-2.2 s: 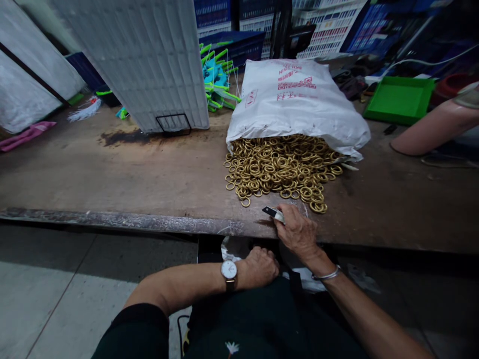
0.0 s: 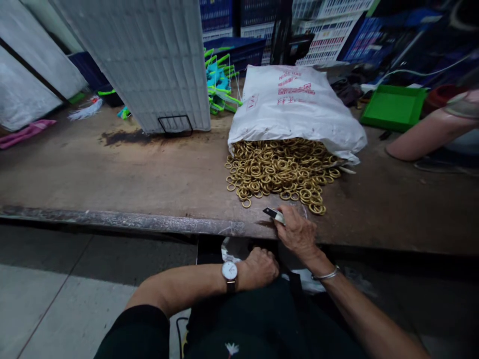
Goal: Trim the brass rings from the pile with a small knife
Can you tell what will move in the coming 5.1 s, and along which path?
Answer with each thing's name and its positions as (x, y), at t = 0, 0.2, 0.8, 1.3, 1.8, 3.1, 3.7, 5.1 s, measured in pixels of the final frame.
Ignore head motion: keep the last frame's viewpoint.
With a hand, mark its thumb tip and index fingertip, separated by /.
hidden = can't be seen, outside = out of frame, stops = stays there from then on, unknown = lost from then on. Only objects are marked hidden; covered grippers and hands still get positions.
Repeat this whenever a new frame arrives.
small knife with white handle: (275, 214) (273, 215) (272, 211) (292, 207) (291, 215) (264, 209) (252, 201) (277, 208)
brass ring: hidden hidden (271, 218) (277, 218) (276, 222) (268, 232) (238, 229) hidden
brass ring: (246, 202) (246, 202) (246, 202) (246, 202) (246, 202) (246, 202) hidden (262, 215)
left hand: (271, 270)/(269, 267) (268, 268)/(270, 266) (260, 230)/(266, 225) (272, 223)/(280, 215) (277, 225)/(276, 228) (266, 232)/(268, 241) (241, 216)/(243, 221) (265, 212)/(263, 223)
right hand: (278, 217)/(277, 211) (280, 219)/(276, 212) (282, 219)/(276, 214) (284, 216)/(285, 218) (280, 218)/(280, 225) (273, 216)/(265, 211) (260, 208)/(256, 201) (271, 207)/(269, 215)

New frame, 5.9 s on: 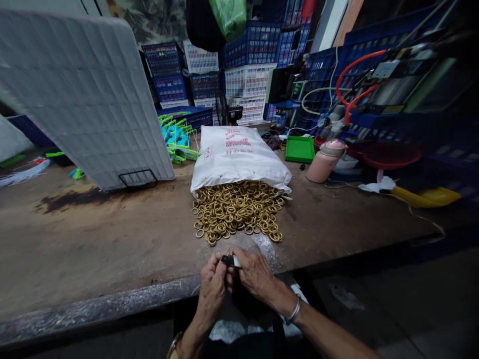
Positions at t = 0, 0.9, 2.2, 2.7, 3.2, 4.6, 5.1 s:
small knife with white handle: (233, 261) (223, 235) (249, 225) (248, 233) (245, 241) (234, 230) (232, 226)
brass ring: (228, 255) (215, 279) hidden hidden hidden hidden hidden
brass ring: hidden hidden (239, 227) (236, 236) (232, 252) (220, 271) (223, 267)
left hand: (228, 256)/(228, 262) (216, 260)/(219, 262) (230, 230)/(231, 227) (236, 240)/(238, 241) (233, 247)/(232, 254) (221, 252)/(225, 250) (223, 249)/(225, 256)
right hand: (239, 265)/(234, 263) (230, 237)/(224, 234) (240, 222)/(243, 231) (238, 234)/(244, 244) (235, 245)/(238, 251) (240, 234)/(238, 231) (238, 231)/(236, 228)

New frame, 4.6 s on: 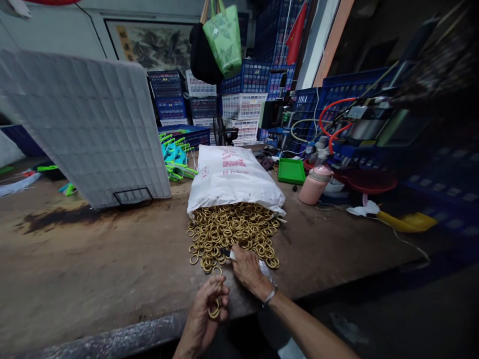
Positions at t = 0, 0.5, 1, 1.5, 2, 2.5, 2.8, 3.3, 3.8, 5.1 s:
small knife with white handle: (231, 254) (228, 250) (249, 264) (242, 267) (240, 267) (232, 280) (231, 280) (244, 254) (243, 264) (233, 280)
brass ring: hidden hidden (237, 265) (232, 279) (229, 276) (227, 279) (227, 281) (223, 300) hidden hidden
brass ring: hidden hidden hidden hidden hidden hidden hidden hidden (240, 271) (226, 279)
left hand: (218, 281)/(221, 279) (220, 278)/(222, 285) (225, 270)/(226, 274) (232, 275)/(231, 283) (228, 276)/(228, 283) (228, 276)/(225, 282) (229, 279)/(226, 288) (226, 277)/(228, 283) stops
right hand: (237, 258)/(234, 255) (234, 255)/(232, 252) (240, 262)/(245, 272) (234, 268)/(236, 282) (236, 270)/(236, 280) (242, 288)/(232, 281) (242, 286)/(233, 280) (249, 257)/(248, 252) (246, 271)/(241, 267) (239, 289)/(233, 287)

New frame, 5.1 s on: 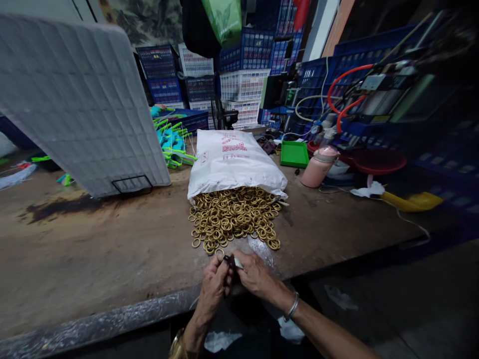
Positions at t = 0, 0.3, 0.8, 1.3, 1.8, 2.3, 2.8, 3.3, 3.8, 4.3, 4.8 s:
small knife with white handle: (235, 261) (233, 259) (234, 253) (224, 230) (238, 235) (248, 242) (245, 245) (239, 252) (237, 264) (241, 248) (239, 244)
brass ring: (228, 260) (227, 260) (229, 263) (219, 276) hidden hidden hidden hidden hidden hidden hidden
brass ring: hidden hidden hidden hidden (236, 240) (237, 248) (235, 261) (230, 263) (230, 265) (233, 271) (219, 276)
left hand: (228, 258)/(228, 265) (227, 258)/(227, 268) (231, 263)/(232, 274) (222, 259)/(224, 258) (224, 258)/(223, 264) (228, 255)/(227, 250) (232, 265)/(238, 259) (234, 262)/(234, 269) (232, 263)/(231, 270) (232, 272)/(234, 281) (218, 265)/(224, 264)
right hand: (241, 269)/(235, 267) (243, 268)/(233, 263) (243, 260)/(235, 255) (231, 233)/(225, 225) (239, 237)/(234, 236) (236, 247)/(239, 253) (236, 260)/(237, 256) (232, 256)/(235, 267) (244, 271)/(238, 271) (248, 257)/(241, 253) (245, 248)/(242, 245)

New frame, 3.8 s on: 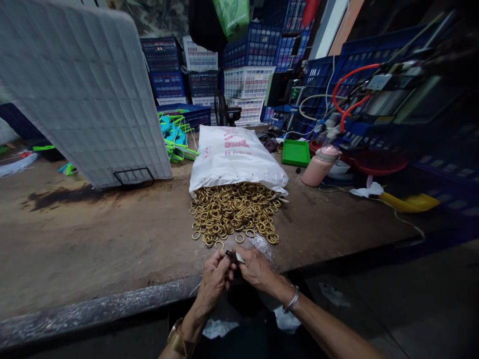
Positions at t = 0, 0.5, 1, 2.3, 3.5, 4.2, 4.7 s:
small knife with white handle: (237, 256) (240, 242) (239, 238) (246, 249) (236, 264) (249, 233) (244, 251)
brass ring: (230, 256) (233, 261) (219, 266) hidden hidden hidden hidden
brass ring: hidden hidden hidden (237, 266) (233, 263) (237, 276) hidden
left hand: (232, 254)/(231, 261) (232, 262)/(234, 271) (219, 255)/(224, 255) (238, 269)/(240, 272) (235, 259)/(233, 267) (240, 267)/(242, 275) (229, 258)/(229, 264)
right hand: (243, 262)/(237, 263) (247, 250)/(241, 246) (244, 242)/(241, 238) (238, 260)/(238, 263) (246, 268)/(237, 265) (256, 238)/(254, 230) (243, 255)/(237, 251)

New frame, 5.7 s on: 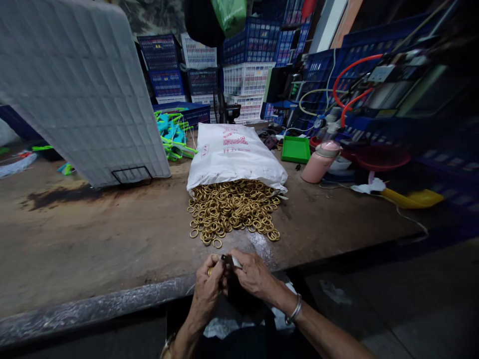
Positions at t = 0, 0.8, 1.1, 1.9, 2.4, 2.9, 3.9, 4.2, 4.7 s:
small knife with white handle: (233, 261) (224, 243) (218, 241) (226, 243) (234, 256) (237, 245) (231, 239) (225, 230) (238, 230)
brass ring: (217, 242) (217, 242) (219, 245) (225, 250) (222, 261) (226, 258) (223, 261) (214, 267) (212, 270)
left hand: (224, 259)/(225, 269) (242, 299)/(240, 311) (242, 291)/(244, 293) (222, 269)/(220, 271) (228, 263)/(229, 266) (225, 261)/(227, 269) (221, 263)/(224, 270) (212, 261)/(215, 263) (215, 250)/(216, 253)
right hand: (236, 266)/(231, 266) (229, 249)/(228, 245) (225, 245)/(223, 242) (231, 249)/(228, 244) (227, 255)/(230, 262) (231, 250)/(229, 260) (237, 246)/(232, 241) (229, 233)/(229, 228) (235, 231)/(236, 237)

